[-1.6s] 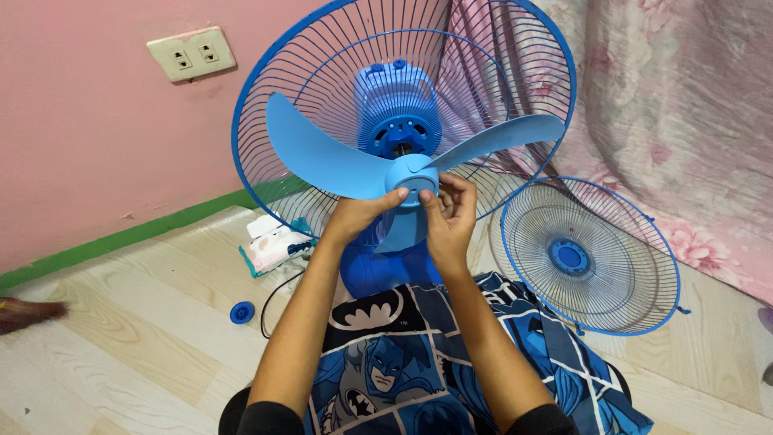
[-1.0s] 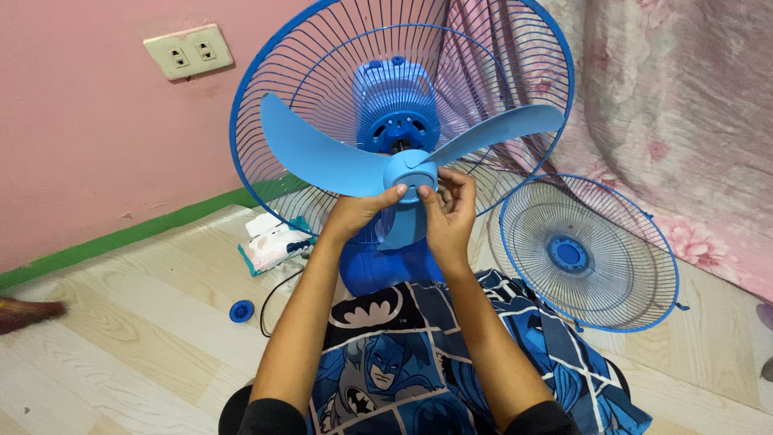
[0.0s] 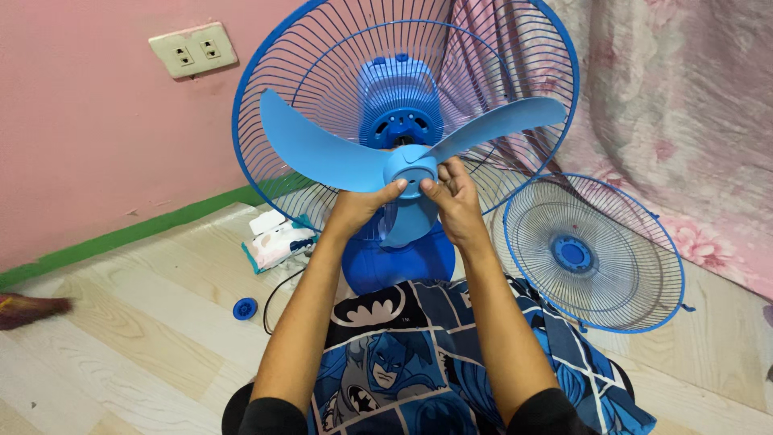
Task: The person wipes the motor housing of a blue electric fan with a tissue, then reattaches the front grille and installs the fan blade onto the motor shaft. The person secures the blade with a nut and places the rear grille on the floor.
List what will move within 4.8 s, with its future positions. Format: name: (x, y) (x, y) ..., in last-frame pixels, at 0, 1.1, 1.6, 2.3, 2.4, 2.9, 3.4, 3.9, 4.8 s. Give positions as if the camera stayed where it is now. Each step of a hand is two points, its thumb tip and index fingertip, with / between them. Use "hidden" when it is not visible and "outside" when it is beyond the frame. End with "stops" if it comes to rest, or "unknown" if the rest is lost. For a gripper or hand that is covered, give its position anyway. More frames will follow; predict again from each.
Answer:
right hand: (424, 181)/(427, 153) (424, 183)/(424, 148) (421, 177)/(425, 144) (420, 178)/(423, 145) (419, 177)/(422, 145) (420, 177)/(432, 146) (418, 176)/(422, 152) (420, 175)/(410, 167) (420, 175)/(413, 165)

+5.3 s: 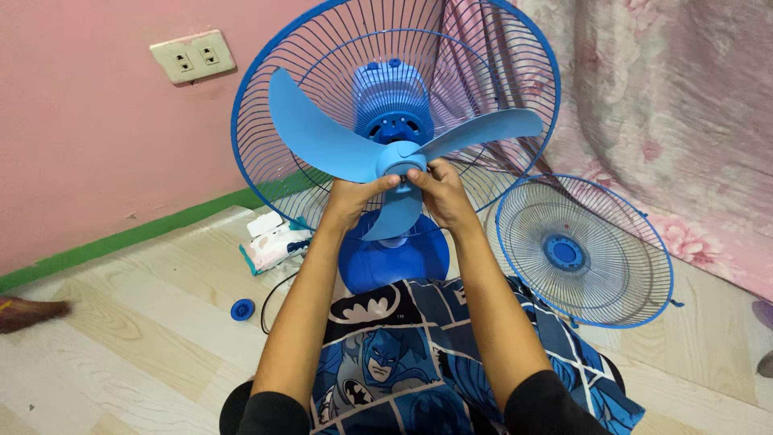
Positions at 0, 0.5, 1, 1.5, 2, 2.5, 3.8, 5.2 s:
light blue three-blade fan propeller: (402, 167) (399, 166) (401, 167) (401, 168) (403, 167) (403, 166) (417, 159) (417, 159)
left hand: (395, 179)/(388, 161) (394, 175)/(387, 161) (395, 175)/(389, 162) (394, 179)/(390, 161) (395, 178)/(390, 163) (397, 177)/(389, 161) (376, 198)/(373, 180) (342, 224)/(341, 209)
right hand: (413, 172)/(405, 161) (411, 171)/(402, 164) (412, 171)/(404, 162) (412, 171)/(404, 163) (413, 170)/(404, 162) (414, 168)/(408, 160) (434, 202)/(436, 180) (389, 224)/(390, 217)

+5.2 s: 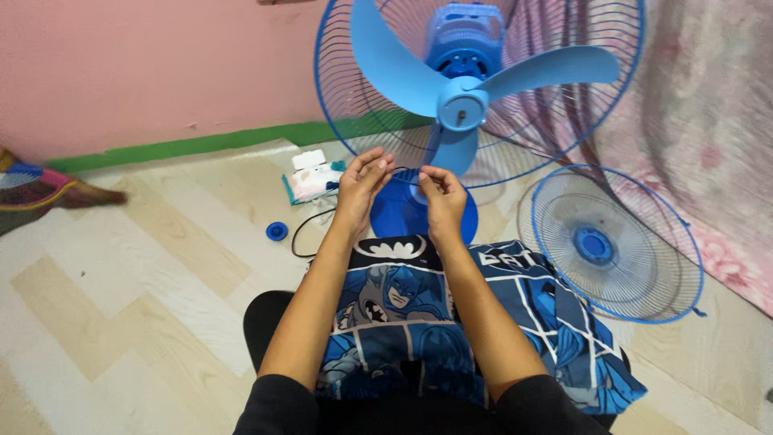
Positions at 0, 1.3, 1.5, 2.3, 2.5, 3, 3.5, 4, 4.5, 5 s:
round blue plastic blade nut: (277, 231) (277, 231) (277, 231) (277, 231) (277, 231) (284, 225) (283, 213) (301, 206) (339, 211) (375, 207)
left hand: (381, 164)/(381, 152) (294, 193)/(293, 185) (285, 196)/(283, 189) (274, 209)/(272, 205) (275, 217)/(272, 211) (301, 240)/(288, 225) (301, 227)/(287, 214) (318, 217)/(303, 203) (354, 220)/(339, 201) (383, 216)/(369, 194)
right hand: (423, 175)/(425, 170) (334, 195)/(334, 192) (325, 196)/(326, 195) (305, 205)/(306, 204) (305, 213)/(306, 209) (297, 221)/(299, 218) (298, 220)/(299, 215) (318, 211)/(317, 204) (356, 213)/(353, 208) (388, 207)/(380, 205)

